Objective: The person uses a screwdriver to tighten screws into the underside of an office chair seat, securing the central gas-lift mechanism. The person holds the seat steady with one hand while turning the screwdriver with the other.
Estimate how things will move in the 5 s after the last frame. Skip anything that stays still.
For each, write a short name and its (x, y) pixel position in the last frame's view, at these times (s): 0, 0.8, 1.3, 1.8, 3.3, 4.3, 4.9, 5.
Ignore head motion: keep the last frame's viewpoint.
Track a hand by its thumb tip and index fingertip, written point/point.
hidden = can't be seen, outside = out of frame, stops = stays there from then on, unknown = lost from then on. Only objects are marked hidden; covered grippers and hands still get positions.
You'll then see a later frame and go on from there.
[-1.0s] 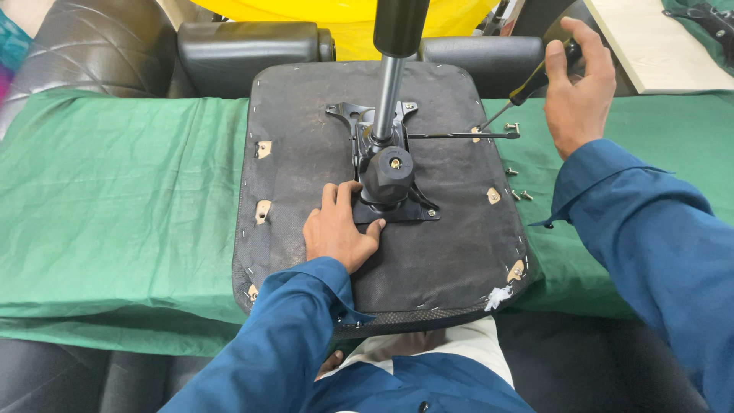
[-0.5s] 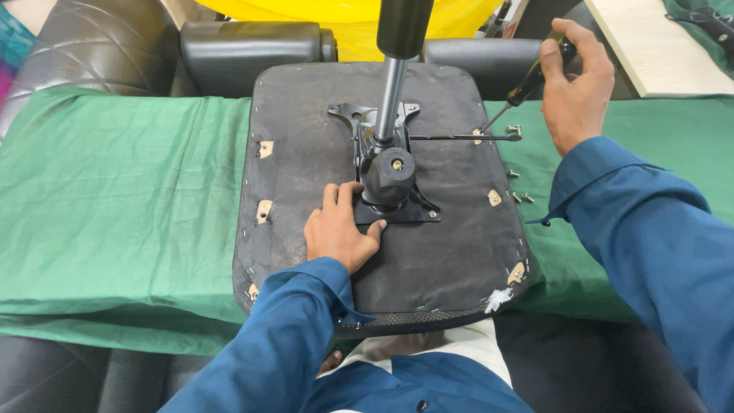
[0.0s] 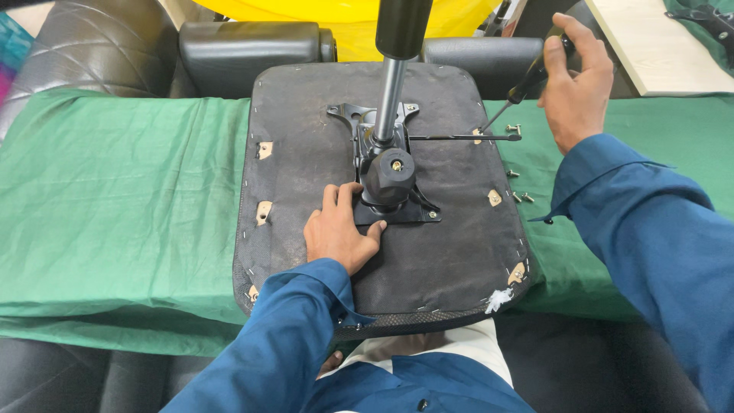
right hand: (554, 42)/(555, 13) (539, 42)/(545, 14) (536, 40)/(543, 14) (548, 35)/(546, 8) (548, 43)/(551, 6) (543, 55)/(552, 14) (542, 44)/(547, 12) (531, 48)/(535, 20)

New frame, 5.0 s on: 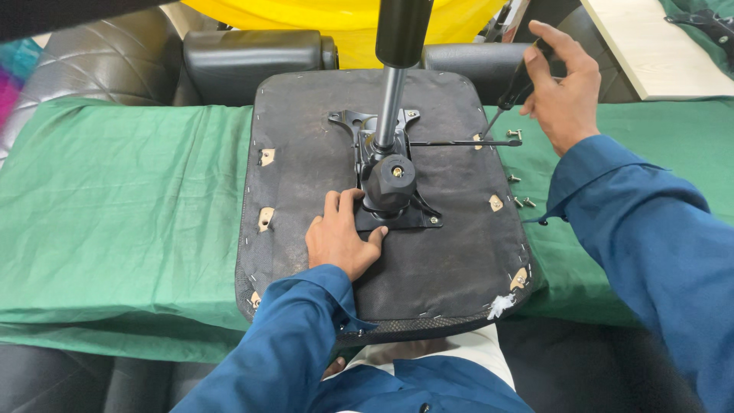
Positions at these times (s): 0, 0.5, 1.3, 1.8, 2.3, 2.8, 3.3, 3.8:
right hand: (531, 57)/(535, 29) (539, 56)/(538, 30) (554, 49)/(547, 24) (551, 57)/(550, 43) (536, 64)/(546, 40) (537, 62)/(549, 27) (530, 63)/(538, 29) (540, 61)/(547, 27)

